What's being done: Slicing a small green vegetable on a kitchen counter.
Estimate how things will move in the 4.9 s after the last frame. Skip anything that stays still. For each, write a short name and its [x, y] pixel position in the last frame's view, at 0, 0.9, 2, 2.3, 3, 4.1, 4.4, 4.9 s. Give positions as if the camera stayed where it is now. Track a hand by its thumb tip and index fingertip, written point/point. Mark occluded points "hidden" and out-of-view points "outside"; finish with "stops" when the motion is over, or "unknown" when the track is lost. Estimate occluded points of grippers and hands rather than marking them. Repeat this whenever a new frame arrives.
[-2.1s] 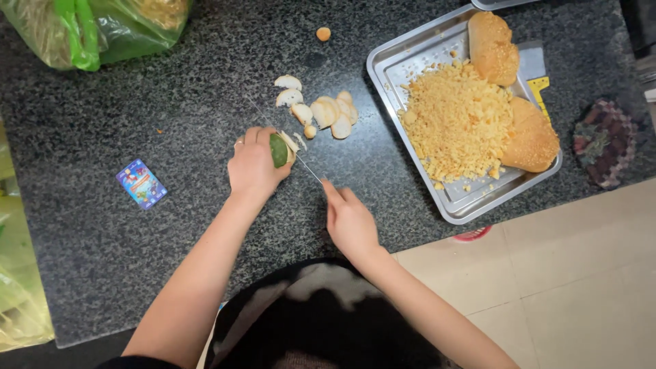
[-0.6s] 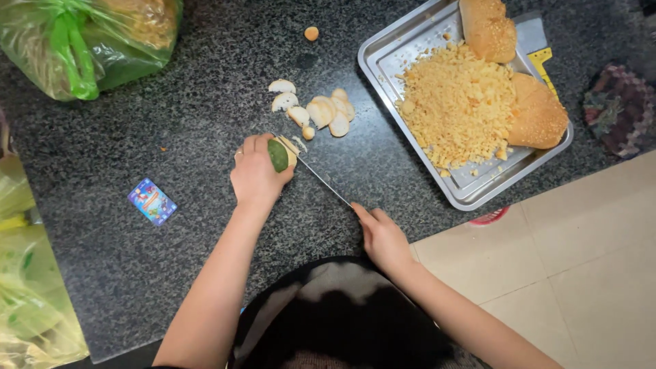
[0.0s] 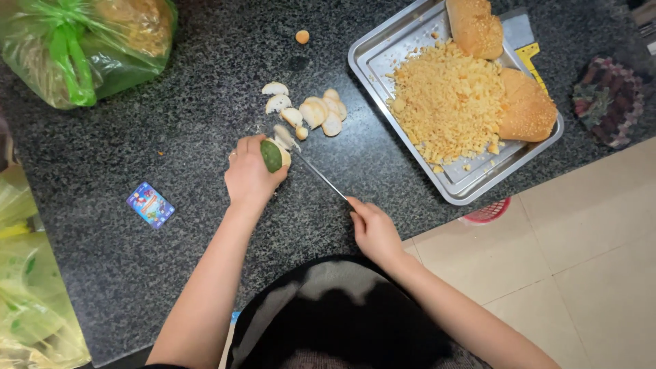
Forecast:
long-bladed kitchen knife: [321, 175] [325, 170] [303, 166] [319, 185] [315, 178] [310, 173] [299, 159] [314, 182]
right hand: [353, 215]/[346, 198] [360, 224]/[353, 204] [334, 200]/[325, 185] [360, 228]/[351, 211] [355, 218]/[345, 203] [349, 215]/[339, 198] [331, 196]/[324, 182] [352, 223]/[343, 205]

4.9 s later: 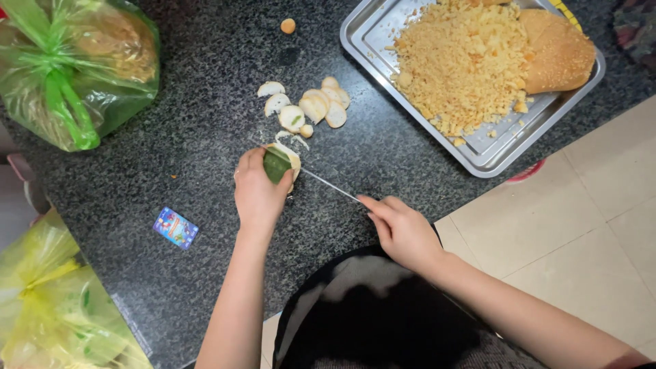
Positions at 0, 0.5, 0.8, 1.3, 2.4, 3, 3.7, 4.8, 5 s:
long-bladed kitchen knife: [327, 183] [311, 172] [318, 176] [306, 168] [306, 167] [326, 179] [317, 181] [319, 179] [303, 169]
right hand: [374, 219]/[361, 201] [351, 200]/[340, 187] [360, 209]/[349, 193] [344, 196]/[333, 182] [343, 195]/[334, 181] [372, 210]/[360, 195] [368, 216]/[356, 201] [369, 212]/[356, 198] [341, 191]/[328, 179]

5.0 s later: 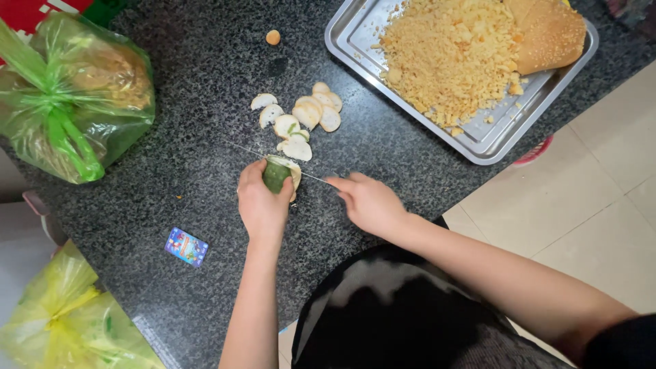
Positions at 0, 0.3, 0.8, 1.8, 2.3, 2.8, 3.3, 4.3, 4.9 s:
long-bladed kitchen knife: [302, 173] [318, 180] [310, 175] [305, 170] [339, 174] [328, 187] [304, 178] [296, 174] [295, 172]
right hand: [342, 192]/[328, 181] [367, 208]/[355, 194] [353, 200]/[342, 187] [341, 191]/[331, 181] [386, 210]/[376, 196] [380, 214]/[369, 202] [346, 202]/[334, 191] [333, 193]/[321, 182] [334, 191]/[319, 180]

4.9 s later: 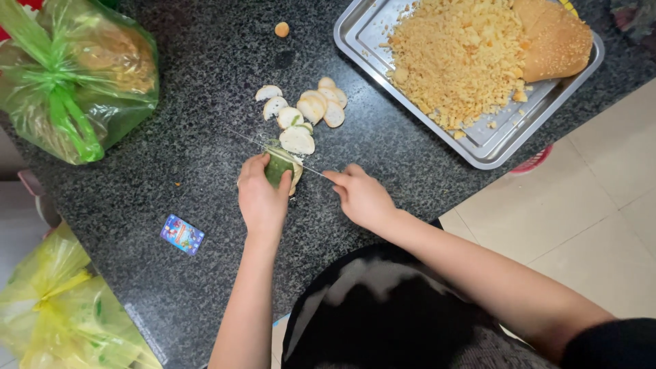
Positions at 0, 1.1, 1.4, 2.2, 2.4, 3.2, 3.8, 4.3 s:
long-bladed kitchen knife: [301, 166] [309, 166] [335, 178] [331, 184] [333, 184] [327, 180] [322, 179] [330, 181]
right hand: [339, 187]/[325, 175] [346, 191]/[336, 180] [384, 208]/[373, 194] [384, 214]/[372, 201] [387, 215]/[376, 203] [377, 210]/[367, 197] [370, 208]/[359, 195] [376, 208]/[365, 196]

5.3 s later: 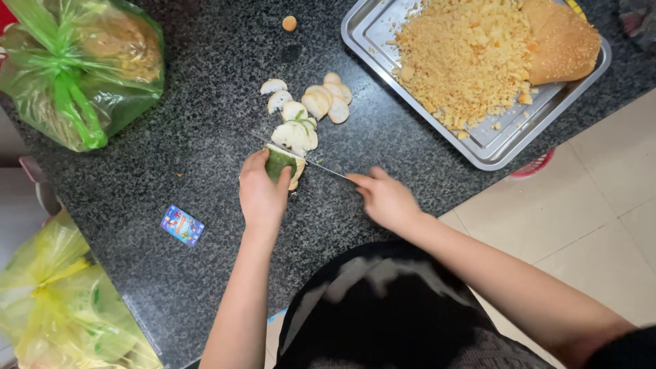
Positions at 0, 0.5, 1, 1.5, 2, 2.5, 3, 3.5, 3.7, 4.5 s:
long-bladed kitchen knife: [317, 165] [356, 177] [348, 158] [326, 174] [333, 178] [319, 170] [311, 165] [303, 159] [329, 173] [315, 165]
right hand: [360, 189]/[348, 180] [410, 205]/[400, 194] [393, 197]/[383, 183] [378, 205]/[363, 191] [379, 210]/[368, 196] [364, 200]/[353, 186] [346, 189]/[333, 177] [343, 180]/[330, 171] [374, 204]/[364, 191] [354, 193]/[344, 182]

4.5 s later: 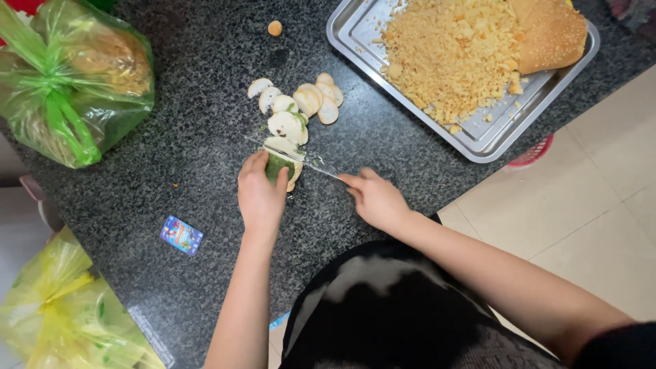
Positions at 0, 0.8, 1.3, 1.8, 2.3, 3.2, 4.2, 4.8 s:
long-bladed kitchen knife: [310, 166] [361, 180] [325, 175] [329, 180] [304, 167] [319, 172] [328, 176] [327, 176]
right hand: [350, 191]/[340, 181] [417, 208]/[406, 196] [373, 204]/[362, 191] [380, 211]/[369, 197] [340, 188]/[327, 175] [363, 200]/[351, 188] [376, 204]/[366, 192] [377, 204]/[368, 194]

